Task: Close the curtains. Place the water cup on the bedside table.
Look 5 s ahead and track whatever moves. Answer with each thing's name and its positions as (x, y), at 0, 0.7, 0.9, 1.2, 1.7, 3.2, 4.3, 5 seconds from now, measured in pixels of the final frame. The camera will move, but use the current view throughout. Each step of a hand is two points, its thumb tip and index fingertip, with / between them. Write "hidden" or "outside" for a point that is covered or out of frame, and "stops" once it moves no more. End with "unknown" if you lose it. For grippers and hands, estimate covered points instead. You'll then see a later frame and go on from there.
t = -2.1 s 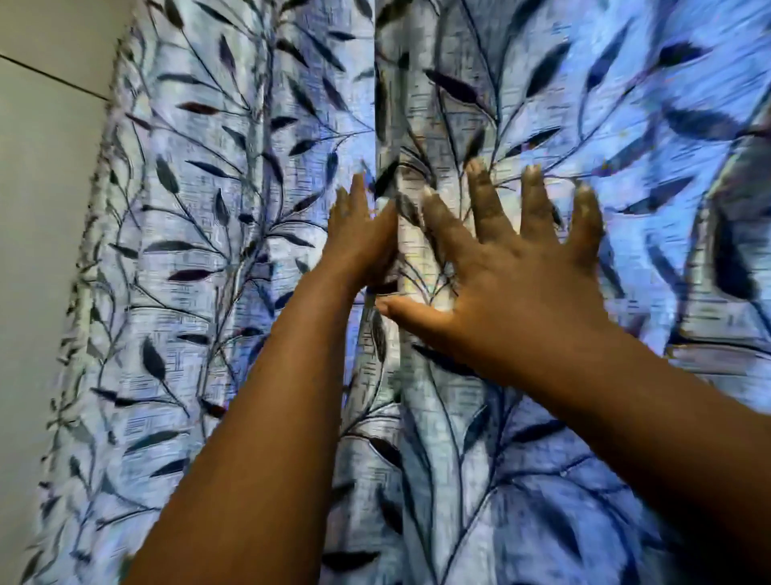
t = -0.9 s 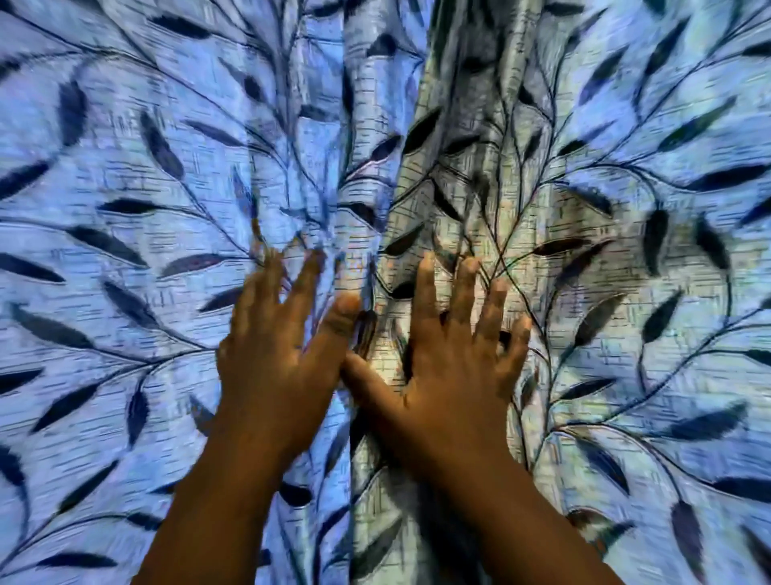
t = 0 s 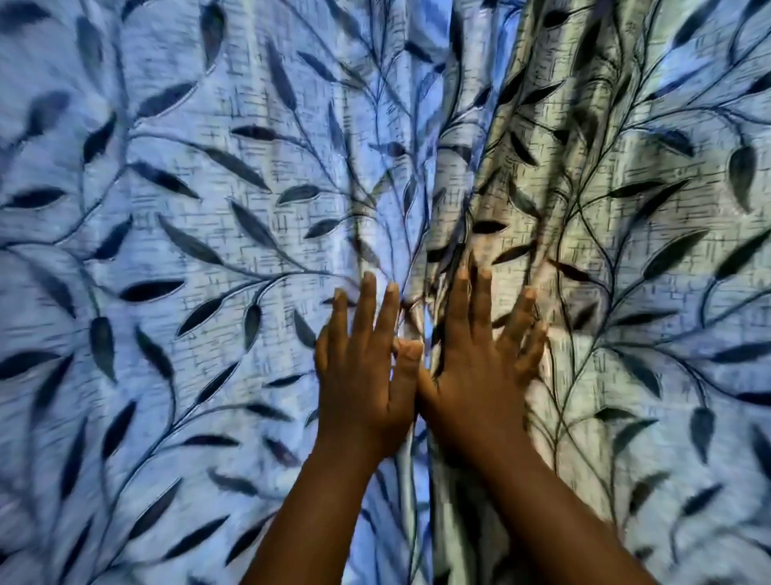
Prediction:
blue leaf-patterned curtain panel: (229, 289) (267, 418) (279, 494) outside outside hidden hidden hidden
blue leaf-patterned curtain panel: (590, 277) (570, 436) (610, 525) outside outside hidden hidden hidden
left hand: (408, 345)/(389, 288) outside outside unknown
right hand: (404, 345)/(468, 274) outside outside unknown

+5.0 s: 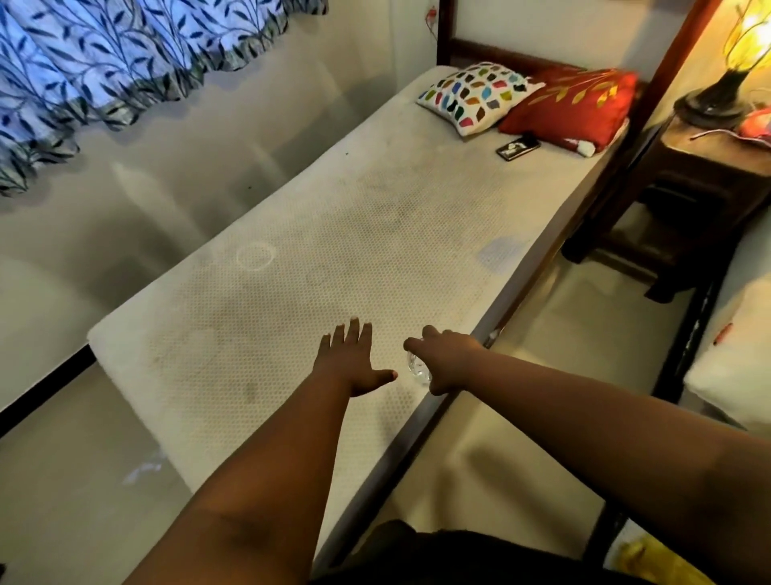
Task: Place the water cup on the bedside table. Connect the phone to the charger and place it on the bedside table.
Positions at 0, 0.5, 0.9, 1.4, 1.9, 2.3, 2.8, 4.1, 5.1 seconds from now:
clear cut-glass cup: (420, 367) (505, 299) (558, 226) (623, 173) (693, 114) (700, 101) (714, 127) stops
white charging cable: (729, 133) (729, 133) (729, 133) (729, 133) (729, 133) (729, 133) (729, 133) outside outside
left hand: (397, 370)/(366, 317) (458, 298)/(430, 252) (514, 215)/(488, 172) (590, 163)/(563, 127) (670, 116)/(642, 90) (697, 112)/(696, 85) (689, 127)/(678, 123) (726, 106)/(724, 108) (767, 91)/(748, 98)
right hand: (441, 383)/(413, 342) (515, 320)/(493, 278) (562, 248)/(546, 209) (630, 189)/(611, 155) (697, 132)/(682, 105) (694, 116)/(694, 89) (708, 137)/(711, 118) (710, 132)/(718, 119) outside

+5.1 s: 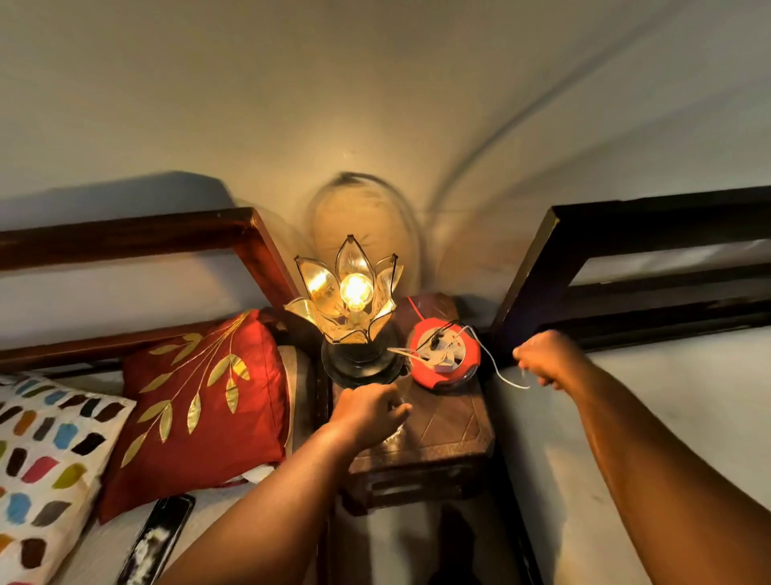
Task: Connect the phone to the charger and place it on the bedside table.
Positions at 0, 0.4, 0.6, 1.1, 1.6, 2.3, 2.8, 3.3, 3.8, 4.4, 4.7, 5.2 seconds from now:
white charging cable: (496, 368) (474, 378) (461, 385) (418, 405) (378, 470) (366, 487) (369, 499) (415, 546) hidden hidden hidden hidden
black smartphone in patterned case: (157, 540) (157, 540) (157, 540) (157, 540) (157, 540) (169, 527) (209, 547) (242, 538) outside hidden hidden hidden
left hand: (410, 404)/(395, 408) (328, 443)/(317, 446) (328, 443)/(317, 447) (298, 474)/(289, 484) (190, 543)/(159, 528) (185, 557)/(144, 542) (215, 540)/(227, 548) (215, 524)/(273, 498) unknown

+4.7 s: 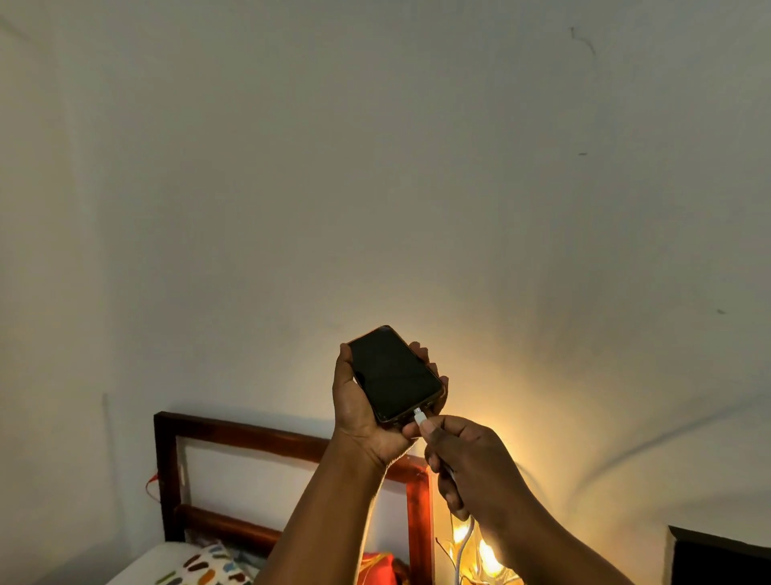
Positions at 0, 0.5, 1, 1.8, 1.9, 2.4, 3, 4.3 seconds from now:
white charging cable: (461, 543) (494, 486) (508, 470) (550, 557) outside outside outside outside
black smartphone in patterned case: (393, 373) (425, 337) (448, 328) (424, 363) (434, 385) (496, 533) outside outside
left hand: (363, 340)/(419, 344) (402, 305)/(450, 316) (428, 300)/(475, 314) (395, 340)/(448, 347) (403, 358)/(456, 365) (479, 502)/(524, 528) outside outside
right hand: (422, 417)/(412, 435) (454, 375)/(448, 386) (470, 374)/(471, 392) outside outside outside outside outside

